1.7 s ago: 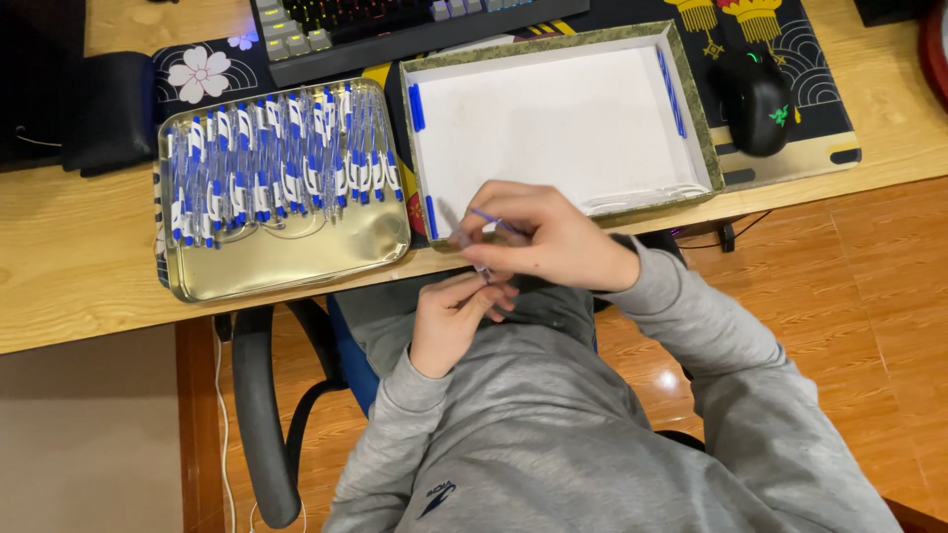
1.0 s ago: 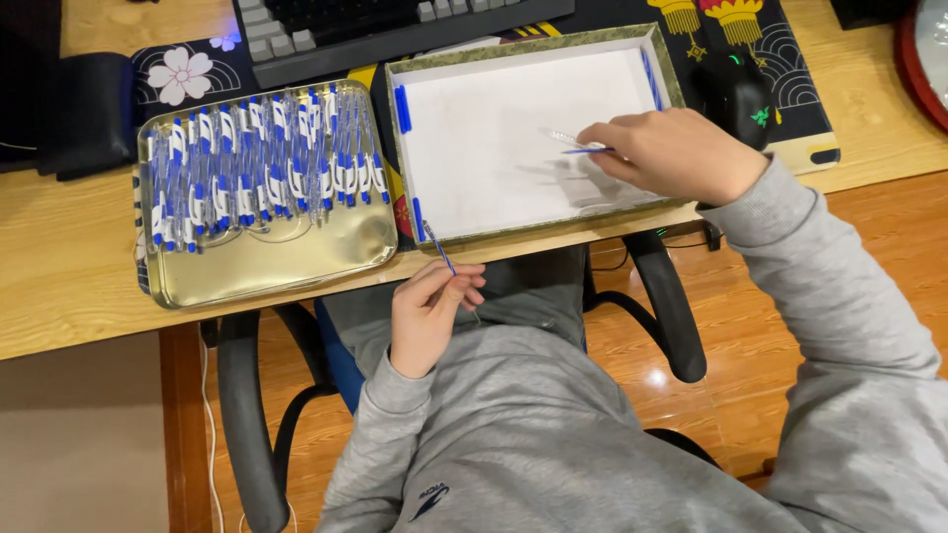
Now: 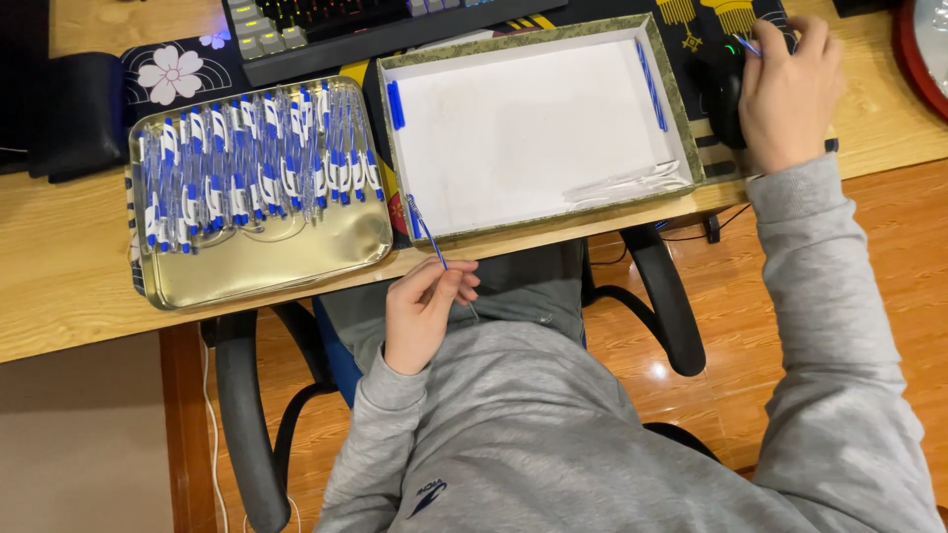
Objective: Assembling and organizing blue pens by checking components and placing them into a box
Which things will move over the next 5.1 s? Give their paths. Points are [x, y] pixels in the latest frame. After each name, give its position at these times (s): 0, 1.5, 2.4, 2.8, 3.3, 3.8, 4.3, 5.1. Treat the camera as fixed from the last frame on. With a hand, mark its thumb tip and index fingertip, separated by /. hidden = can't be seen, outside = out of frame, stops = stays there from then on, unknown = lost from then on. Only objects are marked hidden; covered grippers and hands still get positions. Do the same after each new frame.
blue ink refill: [431, 238] [458, 240] [486, 252] [500, 264] [409, 239] [408, 234] stops
blue ink refill: [749, 46] [752, 59] [532, 175] [485, 128] [462, 201] [426, 210] [422, 211] [415, 179]
small metal spring: [410, 204] [453, 204] [477, 183] hidden hidden hidden hidden hidden
left hand: [455, 270]/[476, 268] [470, 273]/[485, 268] [484, 284]/[496, 275] [493, 291]/[505, 282] [436, 264]/[450, 254] stops
right hand: [758, 44]/[759, 25] [750, 58]/[764, 31] [464, 194]/[451, 193] [482, 150]/[484, 151] [460, 228]/[450, 223] [432, 238]/[424, 229] [424, 233]/[425, 228] [421, 196]/[420, 194]

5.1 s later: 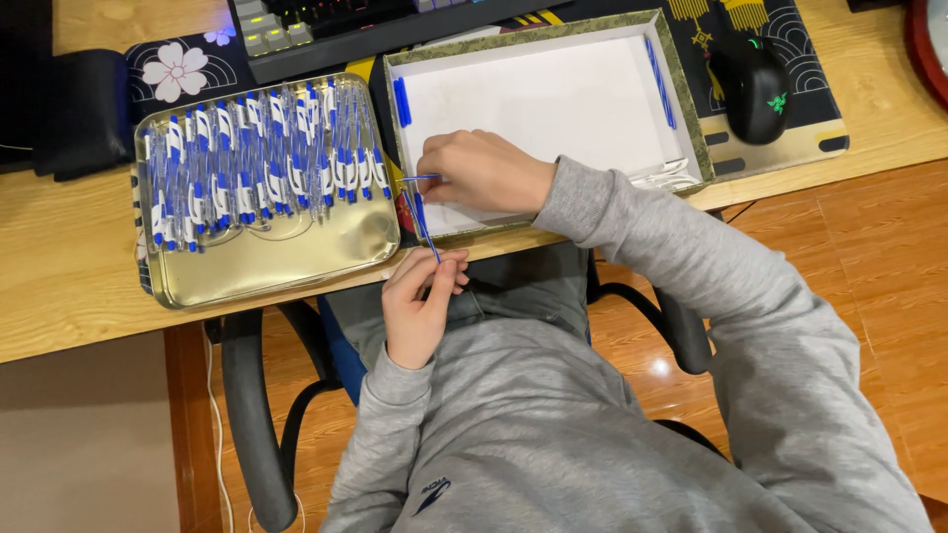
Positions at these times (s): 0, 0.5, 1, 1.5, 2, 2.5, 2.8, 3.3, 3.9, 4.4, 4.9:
blue ink refill: [424, 231] [424, 232] [381, 235] [370, 236] [374, 233] [383, 231] [385, 229] [390, 229] [400, 225] stops
blue ink refill: [424, 178] [427, 174] [435, 169] [443, 185] [432, 199] [433, 190] [437, 138] [444, 31] [419, 91] stops
short blue pen plunger: [419, 213] [419, 213] [419, 213] [419, 213] [419, 213] [419, 218] [418, 206] [423, 105] [408, 111] [407, 105] [401, 104]
left hand: [450, 261]/[464, 254] [450, 260]/[465, 256] [425, 262]/[445, 254] [418, 265]/[442, 257] [420, 264]/[445, 260] [422, 262]/[446, 260] [422, 261]/[447, 258] [424, 265]/[450, 262] stops
right hand: [431, 196]/[429, 193] [430, 199]/[427, 188] [428, 189]/[426, 178] [439, 202]/[427, 191] [430, 227]/[423, 197] [424, 219]/[419, 194] [408, 176]/[413, 174] [429, 69]/[440, 91] [419, 144]/[423, 113] [408, 134]/[425, 105] [409, 122]/[431, 108]

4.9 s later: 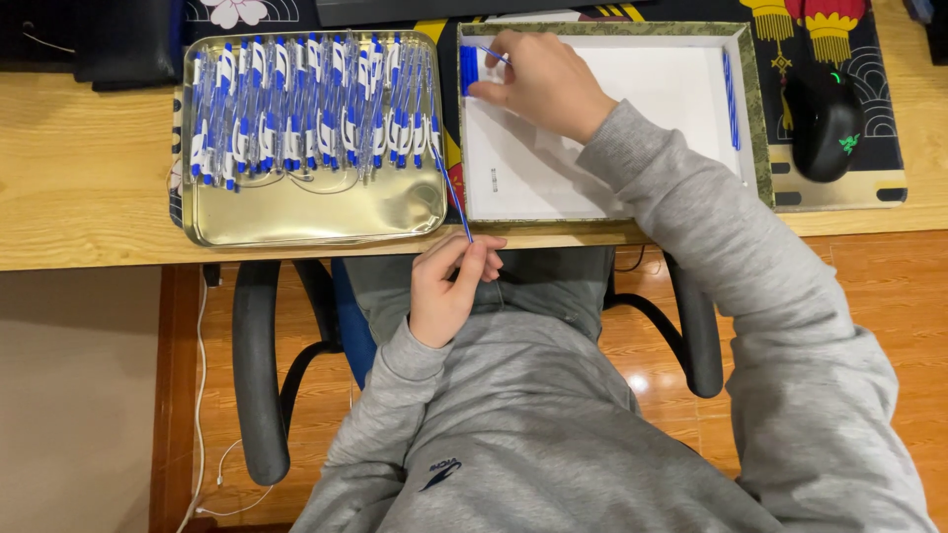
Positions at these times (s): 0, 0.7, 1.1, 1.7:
blue ink refill: [453, 197] [439, 195] [408, 191] [409, 184]
blue ink refill: [495, 55] [486, 172] [490, 196] [478, 183]
left hand: [480, 242]/[502, 245] [465, 233]/[490, 233] [446, 228]/[470, 210] [447, 227]/[468, 216]
right hand: [474, 90]/[498, 80] [483, 207]/[494, 205] [484, 212]/[470, 215] [470, 209]/[485, 199]

